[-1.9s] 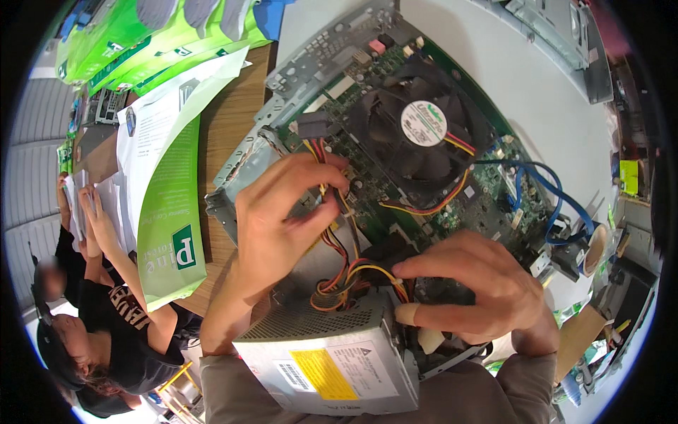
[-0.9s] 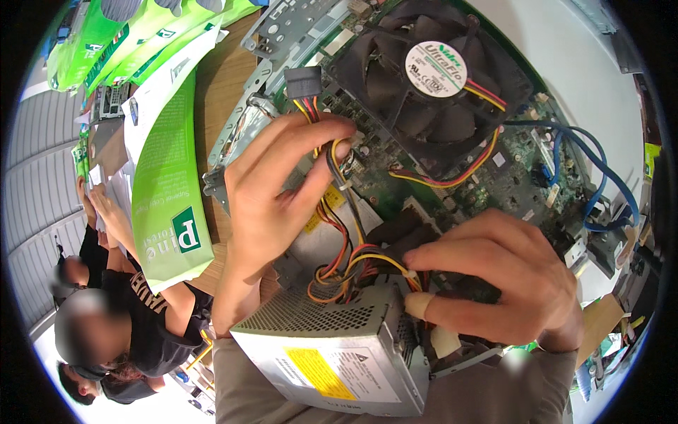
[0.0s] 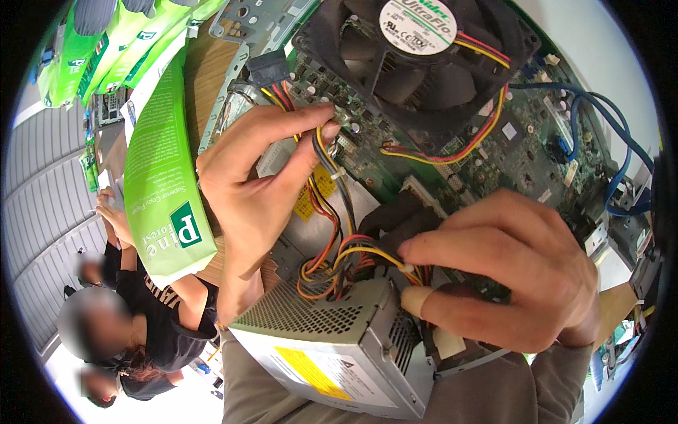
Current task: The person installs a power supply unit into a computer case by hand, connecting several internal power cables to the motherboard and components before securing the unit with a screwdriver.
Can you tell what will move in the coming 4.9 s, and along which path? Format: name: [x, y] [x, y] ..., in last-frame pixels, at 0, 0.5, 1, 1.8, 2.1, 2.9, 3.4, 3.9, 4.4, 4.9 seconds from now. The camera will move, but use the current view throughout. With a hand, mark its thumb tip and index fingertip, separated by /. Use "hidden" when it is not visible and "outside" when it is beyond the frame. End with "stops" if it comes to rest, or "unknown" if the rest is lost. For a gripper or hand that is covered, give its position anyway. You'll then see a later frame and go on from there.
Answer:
multicolored power cable bundle: [334, 201] [335, 199] [334, 198] [327, 198] [322, 198] [315, 204] [321, 204] [338, 190] [335, 190] [341, 194]
left hand: [314, 136]/[318, 113] [319, 133]/[317, 109] [313, 137]/[320, 116] [295, 124]/[317, 114] [289, 119]/[305, 114] [272, 101]/[292, 102] [267, 91]/[286, 87] [304, 106]/[306, 93] [306, 116]/[305, 91] [312, 121]/[315, 104]
right hand: [438, 304]/[424, 295] [438, 302]/[424, 290] [439, 303]/[423, 291] [439, 282]/[423, 261] [435, 282]/[418, 258] [410, 306]/[414, 265] [413, 309]/[417, 269] [437, 295]/[423, 265] [438, 293]/[431, 269] [435, 297]/[424, 266]

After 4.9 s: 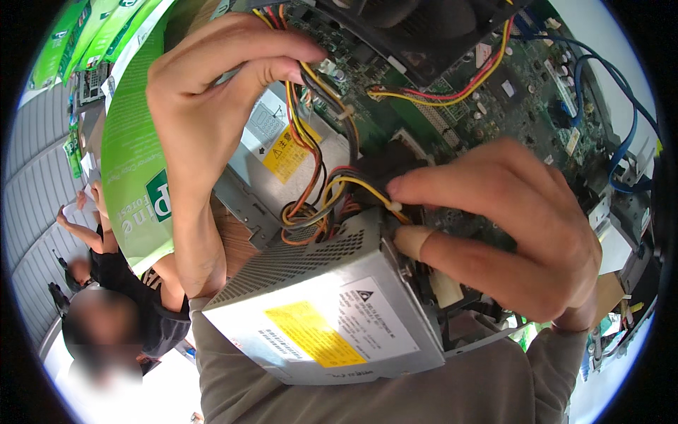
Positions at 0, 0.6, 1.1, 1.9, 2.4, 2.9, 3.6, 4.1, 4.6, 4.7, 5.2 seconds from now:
silver power supply unit with yellow label: [328, 305] [328, 305] [328, 305] [328, 305] [328, 305] [368, 306] [353, 342] [394, 299] [399, 290] [400, 297] [382, 303]
multicolored power cable bundle: [328, 143] [324, 134] [330, 137] [337, 148] [321, 186] [364, 192] [532, 267] [531, 268] [516, 245] [458, 219] [428, 130]
left hand: [297, 68]/[302, 49] [291, 58]/[289, 46] [297, 69]/[297, 57] [309, 70]/[320, 60] [236, 298]/[173, 176] [351, 321]/[376, 293] [388, 355]/[368, 341] [410, 316]/[398, 288] [466, 307]/[405, 205] [461, 311]/[408, 227] [428, 343]/[284, 266]
right hand: [436, 267]/[426, 228] [435, 262]/[427, 221] [430, 258]/[425, 219] [445, 254]/[437, 226] [453, 223]/[418, 228] [457, 229]/[455, 213] [516, 297]/[537, 247] [532, 292]/[567, 239] [543, 252]/[575, 232] [521, 224]/[531, 214] [524, 98]/[513, 10]

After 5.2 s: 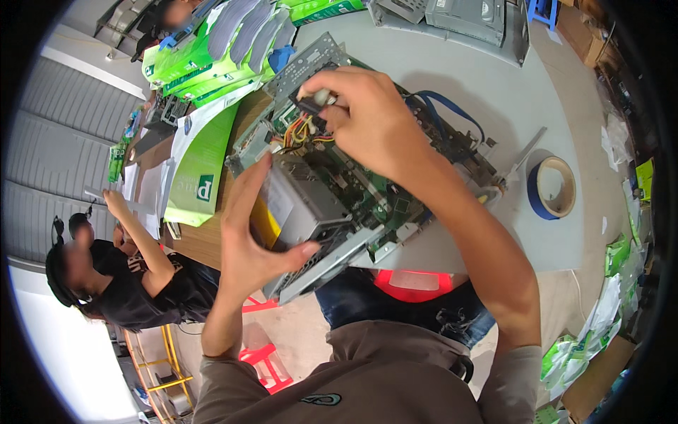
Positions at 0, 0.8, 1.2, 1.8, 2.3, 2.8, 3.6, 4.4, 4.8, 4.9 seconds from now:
silver power supply unit with yellow label: [295, 210] [306, 214] [305, 216] [307, 233] stops
multicolored power cable bundle: [302, 125] [298, 139] [297, 140] [302, 136] [341, 114] [288, 151] [333, 127] hidden hidden hidden
left hand: [317, 246]/[265, 158] [313, 252]/[279, 154] [319, 250]/[294, 154] [309, 166]/[300, 120] [363, 142]/[346, 96] [285, 176]/[279, 162] [300, 148]/[301, 158] [291, 155]/[292, 165] [290, 153]/[291, 157] [292, 155]/[294, 160]
right hand: [335, 119]/[316, 98] [349, 155]/[342, 151] [348, 152]/[339, 148] [344, 145]/[339, 143] [370, 91]/[361, 86] [388, 241]/[385, 215] [297, 255]/[302, 231] [332, 285]/[315, 284] [336, 286]/[318, 282] [331, 283]/[313, 277]

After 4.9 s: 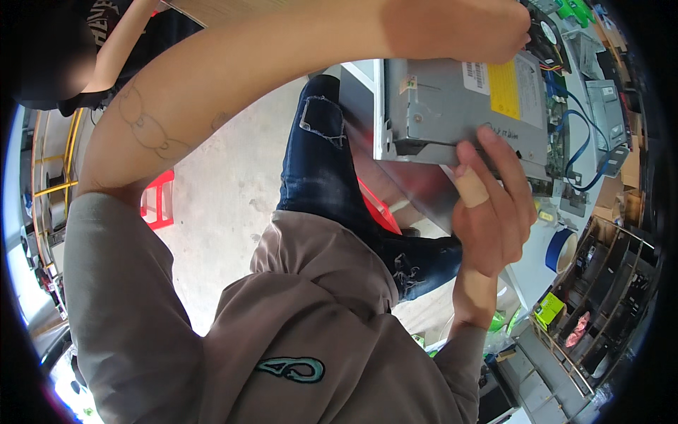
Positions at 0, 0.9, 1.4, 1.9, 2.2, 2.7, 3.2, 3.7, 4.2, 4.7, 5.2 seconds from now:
silver power supply unit with yellow label: [466, 101] [455, 93] [446, 100] [435, 87] [439, 88] [464, 101] [463, 107] [439, 102] [445, 105] [475, 111] [459, 63]
left hand: [516, 35]/[495, 31] [531, 54]/[501, 37] [533, 89]/[526, 65] [535, 73]/[526, 54] [542, 70]/[533, 57] [492, 55]/[484, 36] [417, 10]/[434, 10] [393, 62]/[412, 33] [375, 71]/[409, 45] [426, 72]/[429, 32] [426, 90]/[404, 60]
right hand: [445, 179]/[455, 161] [547, 181]/[580, 165] [520, 173]/[564, 154] [527, 167]/[568, 148] [525, 172]/[567, 162] [524, 177]/[558, 161] [582, 184]/[598, 139] [400, 135]/[473, 55] [481, 106]/[492, 71] [528, 104]/[540, 66] [528, 124]/[549, 109]

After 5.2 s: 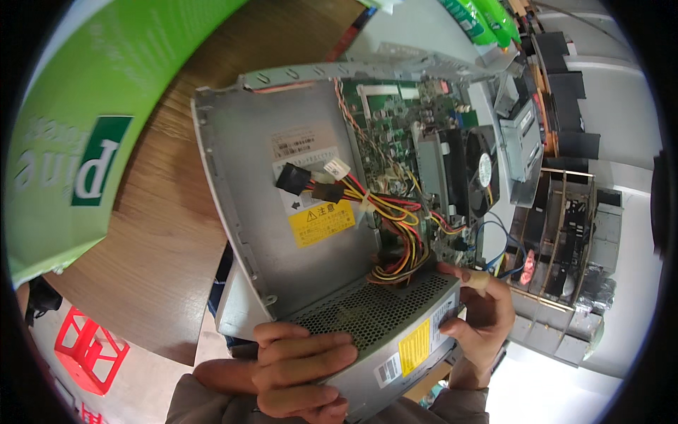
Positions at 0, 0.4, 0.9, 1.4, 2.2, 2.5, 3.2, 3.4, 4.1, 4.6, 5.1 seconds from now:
silver power supply unit with yellow label: [376, 339] [379, 328] [385, 330] [389, 339] [402, 332] [415, 335] [402, 333] [408, 334] [402, 340] [359, 332] [391, 297]
multicolored power cable bundle: [397, 228] [397, 228] [406, 228] [402, 232] [416, 253] [401, 256] [387, 244] [385, 243] [368, 210] [388, 186] [423, 277]
left hand: [355, 399]/[330, 384] [344, 412]/[307, 399] [342, 411]/[303, 400] [344, 407]/[296, 395] [413, 290]/[417, 242] [384, 276]/[417, 241] [380, 257]/[413, 238] [385, 260]/[413, 238] [402, 251]/[417, 224] [418, 247]/[421, 220] [407, 359]/[410, 322]
right hand: [441, 336]/[467, 274] [453, 272]/[451, 236] [443, 264]/[450, 226] [442, 270]/[455, 238] [431, 368]/[440, 344] [431, 355]/[437, 346] [416, 349]/[428, 344] [420, 355]/[430, 343] [415, 355]/[445, 323] [412, 342]/[435, 321] [429, 338]/[463, 292]

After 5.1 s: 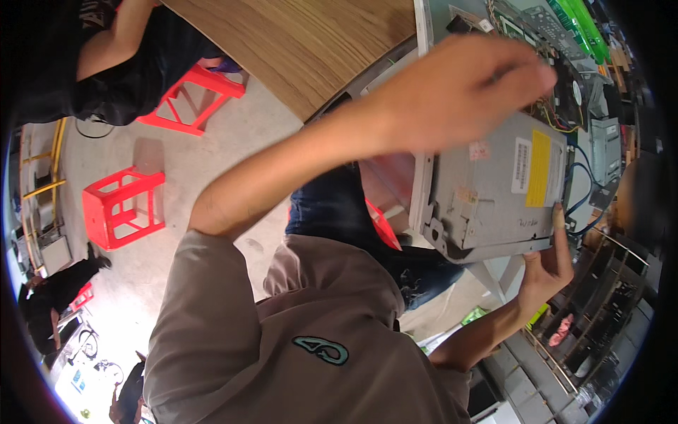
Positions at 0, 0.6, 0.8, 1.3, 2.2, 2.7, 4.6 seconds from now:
silver power supply unit with yellow label: [496, 189] [510, 218] [510, 224] [508, 222] [488, 203] [475, 192] [502, 171]
multicolored power cable bundle: [542, 106] [519, 68] stops
left hand: [548, 101]/[541, 106] [510, 139]/[494, 111] [512, 129]/[499, 111] [522, 107]/[517, 107] [514, 91]/[485, 95] [507, 72]/[505, 73] [489, 93]/[482, 85]
right hand: [521, 245]/[556, 208] [531, 245]/[565, 219] [536, 239]/[566, 219] [523, 240]/[565, 210] [532, 224]/[561, 201] [541, 224]/[559, 203] [542, 199]/[548, 166]

